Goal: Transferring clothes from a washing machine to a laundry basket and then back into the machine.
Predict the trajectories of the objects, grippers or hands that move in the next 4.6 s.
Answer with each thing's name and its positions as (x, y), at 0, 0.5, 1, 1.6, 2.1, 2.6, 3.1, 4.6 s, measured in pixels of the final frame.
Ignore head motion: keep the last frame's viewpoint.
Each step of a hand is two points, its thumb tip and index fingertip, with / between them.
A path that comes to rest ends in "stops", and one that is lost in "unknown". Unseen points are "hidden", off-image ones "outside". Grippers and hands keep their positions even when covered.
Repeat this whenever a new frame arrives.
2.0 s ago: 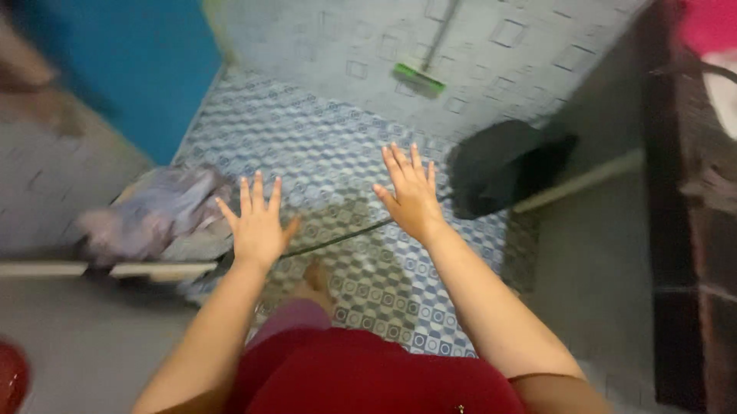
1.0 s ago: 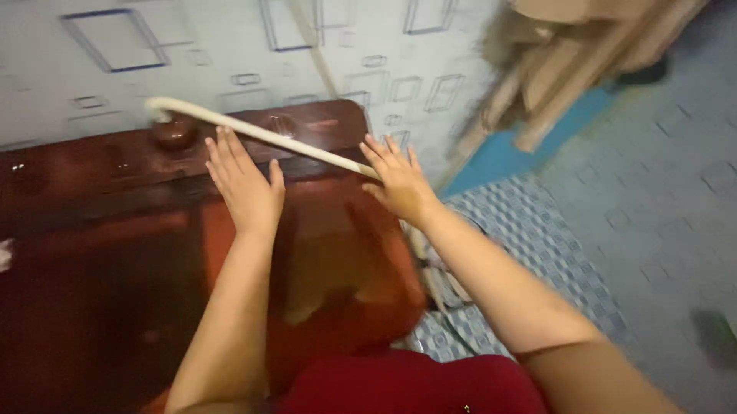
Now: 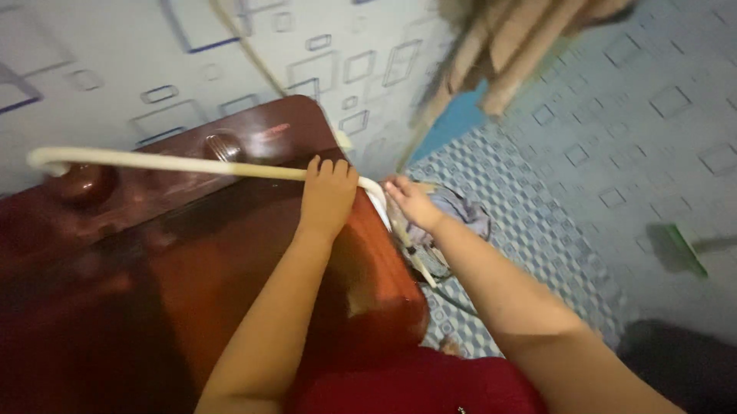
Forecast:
cream and green water hose: (364, 184) (395, 245) (425, 252) (461, 268) (492, 279) (475, 264) (476, 270) (476, 291)
left hand: (348, 181)/(348, 178) (409, 213)/(408, 207) (427, 233)/(426, 222) (467, 261)/(460, 248) (499, 264)/(489, 253) (525, 295)/(519, 286) (534, 294)/(526, 288) (491, 293)/(483, 282)
right hand: (383, 192)/(383, 179) (432, 248)/(427, 236) (438, 278)/(441, 255) (461, 281)/(468, 258) (488, 298)/(486, 285) (511, 312)/(507, 286) (504, 309)/(502, 309) (500, 351)/(493, 322)

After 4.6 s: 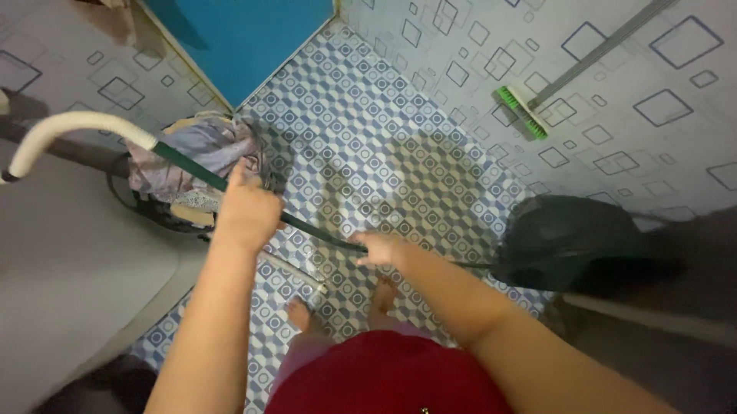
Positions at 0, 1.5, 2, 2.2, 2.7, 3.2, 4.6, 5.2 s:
cream and green water hose: (294, 222) (391, 277) (388, 301) (419, 293) (459, 285) (526, 233) outside outside
left hand: (279, 223)/(271, 215) (381, 283)/(377, 276) (352, 300)/(341, 290) (416, 312)/(407, 297) (440, 304)/(438, 295) (516, 248)/(511, 238) outside outside
right hand: (355, 263)/(346, 239) (433, 296)/(423, 282) (474, 297)/(463, 293) (468, 290)/(459, 280) (527, 260)/(520, 257) (530, 241)/(531, 238) outside outside

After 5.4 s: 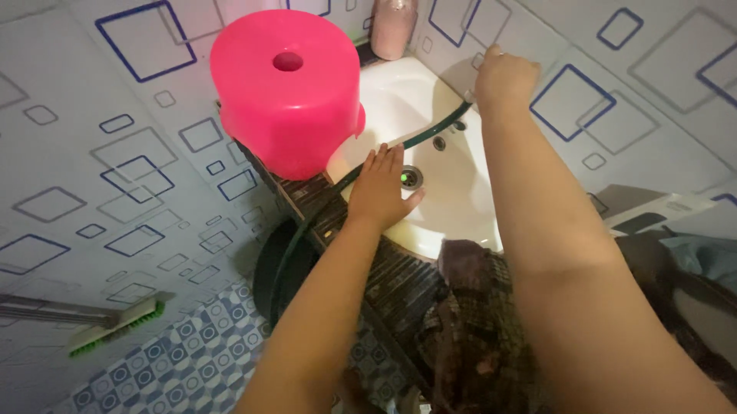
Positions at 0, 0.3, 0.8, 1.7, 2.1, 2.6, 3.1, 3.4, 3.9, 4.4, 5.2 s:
left hand: (423, 192)/(397, 144) (426, 183)/(399, 137) (422, 176)/(395, 125) (420, 173)/(391, 122) (410, 169)/(394, 122) (250, 279)/(165, 247) outside outside unknown
right hand: (487, 69)/(495, 59) (489, 79)/(494, 68) (497, 85)/(502, 40) (481, 73)/(488, 51) (476, 54)/(495, 32) (241, 117)/(291, 45) outside outside outside unknown

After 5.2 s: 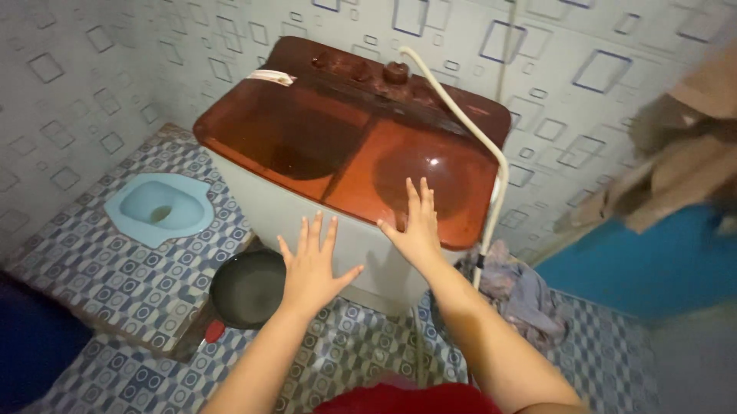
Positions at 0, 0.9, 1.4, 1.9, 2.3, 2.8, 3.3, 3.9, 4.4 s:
translucent brown wash tub lid: (286, 132) (286, 132) (286, 132) (286, 132) (286, 132) (275, 111) (267, 94) (269, 61) (298, 40)
left hand: (361, 269)/(332, 216) (333, 178)/(310, 146) (313, 210)/(317, 162) (284, 226)/(319, 186) (292, 219)/(315, 188) (311, 171)/(321, 153) (298, 145)/(295, 134) (276, 192)/(275, 154) (276, 209)/(272, 180)
right hand: (379, 224)/(411, 178) (345, 190)/(346, 150) (337, 190)/(343, 165) (311, 227)/(331, 169) (311, 222)/(316, 163) (331, 183)/(324, 138) (321, 137)/(319, 113) (340, 55)/(335, 44) (345, 101)/(356, 51)

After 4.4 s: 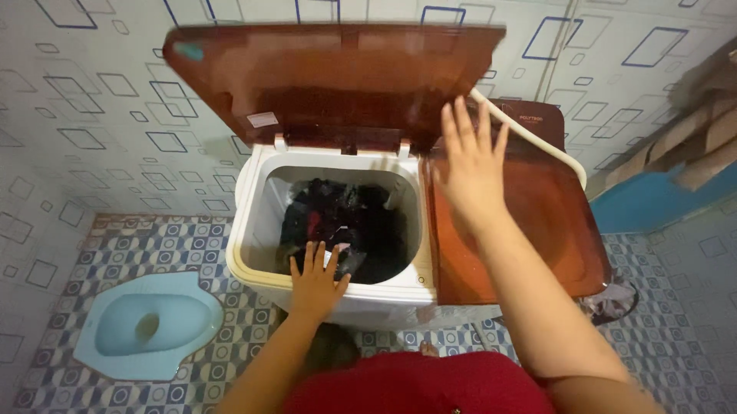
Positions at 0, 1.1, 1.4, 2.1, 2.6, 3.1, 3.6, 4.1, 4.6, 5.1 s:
translucent brown wash tub lid: (332, 83) (291, 95) stops
left hand: (347, 276)/(335, 245) (387, 282)/(376, 246) (444, 276)/(433, 238) (467, 253)/(453, 220) (462, 247)/(453, 220) (468, 252)/(457, 221) (431, 231)/(426, 208) (288, 370)/(315, 304) outside/(326, 358) outside/(413, 370)
right hand: (431, 162)/(446, 109) (430, 265)/(432, 231) (484, 256)/(492, 223) (508, 244)/(512, 213) (510, 243)/(515, 215) (512, 244)/(521, 222) (556, 262)/(539, 233) (534, 339)/(514, 291) outside/(530, 387) outside

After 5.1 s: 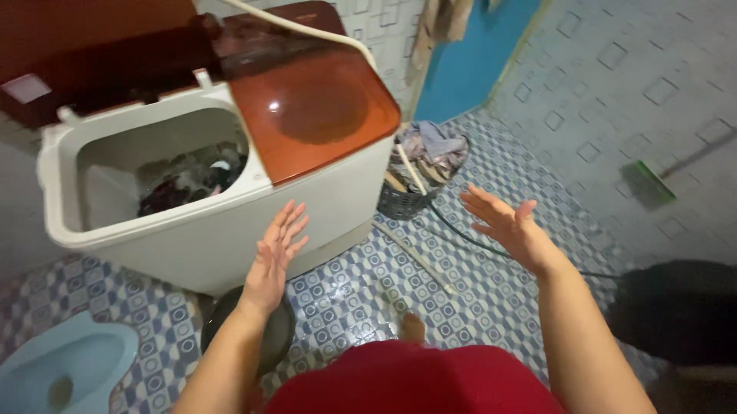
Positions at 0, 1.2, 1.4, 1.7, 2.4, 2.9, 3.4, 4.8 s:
black laundry basket with clothes: (420, 167) (420, 167) (420, 167) (420, 167) (420, 167) (454, 139) (441, 161) (581, 149)
left hand: (257, 241)/(292, 203) (460, 96)/(449, 92) (471, 99)/(453, 89) (477, 110)/(452, 91) (457, 132)/(452, 122) (439, 104)/(426, 102) (415, 131)/(399, 136) (558, 115)/(551, 118)
right hand: (534, 204)/(471, 188) (556, 86)/(520, 99) (536, 92)/(514, 100) (496, 122)/(500, 114) (475, 128)/(474, 113) (494, 120)/(495, 110) (512, 136)/(510, 142) (644, 168)/(637, 170)

